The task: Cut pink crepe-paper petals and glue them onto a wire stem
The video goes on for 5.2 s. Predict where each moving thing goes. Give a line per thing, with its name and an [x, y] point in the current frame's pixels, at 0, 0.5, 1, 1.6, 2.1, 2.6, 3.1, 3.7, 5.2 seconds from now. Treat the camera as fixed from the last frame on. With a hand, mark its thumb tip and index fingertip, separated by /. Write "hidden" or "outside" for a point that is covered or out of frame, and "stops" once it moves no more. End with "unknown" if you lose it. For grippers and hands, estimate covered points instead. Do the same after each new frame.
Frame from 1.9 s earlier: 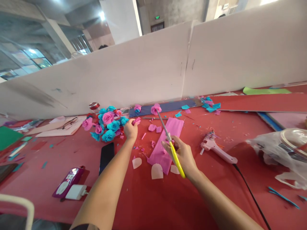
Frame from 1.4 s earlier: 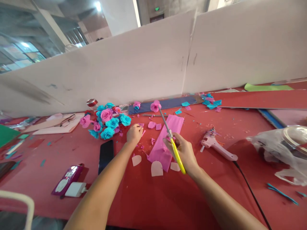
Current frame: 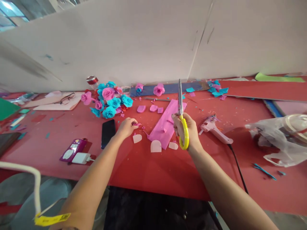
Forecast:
yellow-handled scissors: [182, 118] [183, 118] [222, 100] [217, 103] [190, 114] [194, 107] [192, 105] [190, 105] [180, 115]
large pale petal template: [156, 146] [156, 146] [156, 146] [156, 146] [158, 157] [138, 141] [126, 124] stops
left hand: [137, 126]/[137, 125] [143, 130]/[145, 131] [170, 125]/[178, 112] [179, 112]/[184, 102] [154, 154]/[155, 154] [135, 140]/[135, 140] [138, 122]/[139, 116] [139, 136]/[152, 127] [151, 120]/[154, 115]
right hand: [173, 116]/[174, 119] [173, 116]/[174, 118] [192, 108]/[193, 112] [189, 109]/[190, 112] [180, 113]/[182, 115] [182, 111]/[184, 114] [183, 111]/[184, 114] [182, 112]/[182, 115] [169, 123]/[170, 119]

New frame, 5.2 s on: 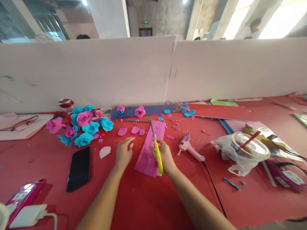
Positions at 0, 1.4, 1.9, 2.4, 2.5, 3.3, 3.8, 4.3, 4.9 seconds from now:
yellow-handled scissors: [156, 146] [180, 127] [160, 111] [161, 113] [162, 118] [162, 118] [162, 118] [162, 118] [167, 116]
folded pink crepe-paper sheet: [150, 150] [164, 120] stops
thin wire stem: hidden hidden hidden hidden hidden [148, 105] [149, 116] [139, 138] [126, 136]
left hand: [133, 144]/[136, 139] [154, 134]/[153, 127] [140, 145]/[143, 145] [155, 163]/[155, 167] [152, 160]/[154, 167] [133, 143]/[136, 141] [131, 141]/[132, 133] [126, 139]/[128, 137] [120, 136]/[121, 135]
right hand: [150, 148]/[151, 142] [168, 138]/[175, 131] [165, 114]/[167, 110] [165, 114]/[166, 112] [160, 117]/[161, 114] [149, 103]/[148, 103] [163, 118]/[166, 121] [152, 137]/[155, 138] [170, 120]/[172, 117]

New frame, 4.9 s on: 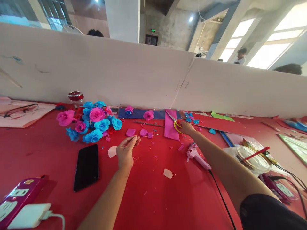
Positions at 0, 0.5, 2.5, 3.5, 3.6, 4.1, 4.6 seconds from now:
yellow-handled scissors: [175, 122] [175, 120] [153, 159] [174, 125] stops
thin wire stem: [141, 137] [125, 139] [139, 143] [136, 152] [136, 156] [142, 169] [136, 163]
left hand: [136, 137]/[135, 136] [137, 138]/[136, 138] [142, 141]/[140, 141] [142, 142]/[143, 143] [140, 143]/[141, 142] [144, 155]/[145, 147] [142, 150]/[143, 144]
right hand: [177, 126]/[179, 123] [182, 126]/[179, 117] [149, 158]/[145, 157] [175, 126]/[176, 123] [173, 125]/[175, 122] [152, 137]/[152, 136] [151, 134]/[152, 132]

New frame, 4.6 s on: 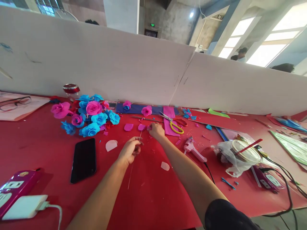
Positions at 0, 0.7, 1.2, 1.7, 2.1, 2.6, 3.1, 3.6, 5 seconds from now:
small pale petal template: [165, 166] [165, 166] [165, 166] [165, 166] [165, 166] [165, 166] [165, 166] [165, 166] [111, 144]
thin wire stem: [134, 157] [139, 142] [135, 148] [133, 142] [140, 145] [153, 145] [149, 168] [151, 167] [112, 222]
small pink crepe petal: [149, 128] [149, 139] [144, 137] [142, 138] [150, 137] [159, 141] [154, 155] [156, 156] [123, 180]
stack of small pink crepe petals: [149, 128] [151, 139] [156, 131] [151, 133] [156, 132] stops
left hand: [140, 144]/[141, 139] [149, 140]/[145, 141] [145, 138]/[140, 139] [145, 139]/[140, 139] [148, 138]/[146, 140] [156, 145]/[158, 139] [153, 171]/[151, 159] [156, 169]/[153, 158] [122, 182]/[123, 183]
right hand: [149, 129]/[150, 127] [149, 141]/[149, 138] [155, 131]/[154, 127] [153, 131]/[152, 133] [151, 138]/[151, 141] [161, 139]/[160, 140] [156, 155]/[152, 151] [158, 156]/[154, 149] [111, 143]/[110, 142]

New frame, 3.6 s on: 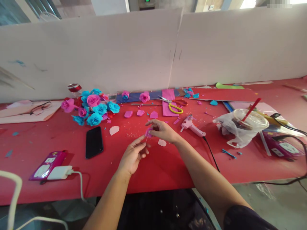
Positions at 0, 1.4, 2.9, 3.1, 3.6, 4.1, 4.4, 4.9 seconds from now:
pink hot glue gun: [191, 126] [191, 126] [163, 126] [162, 128] [160, 130] [167, 122] [171, 117] [170, 116]
small pale petal template: [162, 142] [113, 129] hidden hidden hidden hidden hidden hidden
thin wire stem: [145, 142] [113, 179] [141, 132] [141, 132] [142, 129] [137, 127] [140, 128] hidden
small pink crepe petal: [149, 133] [122, 151] [149, 133] stops
left hand: [148, 143]/[147, 135] [118, 152]/[121, 154] [146, 132]/[146, 132] [146, 132]/[146, 132] [146, 132]/[146, 133] [144, 131]/[143, 131] [146, 131]/[144, 131] [146, 131]/[145, 132]
right hand: [150, 133]/[146, 126] [112, 128]/[112, 127] [161, 128]/[166, 137] [162, 131]/[169, 139] [159, 133]/[166, 140] [170, 121]/[168, 125] [174, 129]/[172, 122] [173, 130]/[170, 122]

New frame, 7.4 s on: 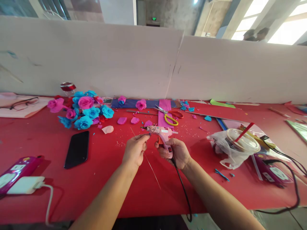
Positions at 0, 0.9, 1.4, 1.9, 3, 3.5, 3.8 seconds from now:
pink hot glue gun: [163, 136] [181, 142] [178, 149] stops
thin wire stem: [148, 161] outside [25, 229] [55, 184] [122, 178] [123, 172] [128, 163]
left hand: [152, 135]/[149, 137] outside [33, 189]/[50, 173] [56, 155]/[60, 149] unknown
right hand: [167, 143]/[159, 139] [181, 147]/[180, 139] [85, 140]/[89, 137] [83, 136]/[85, 139] [119, 177]/[120, 180] [122, 173]/[120, 176] [127, 167]/[129, 165]

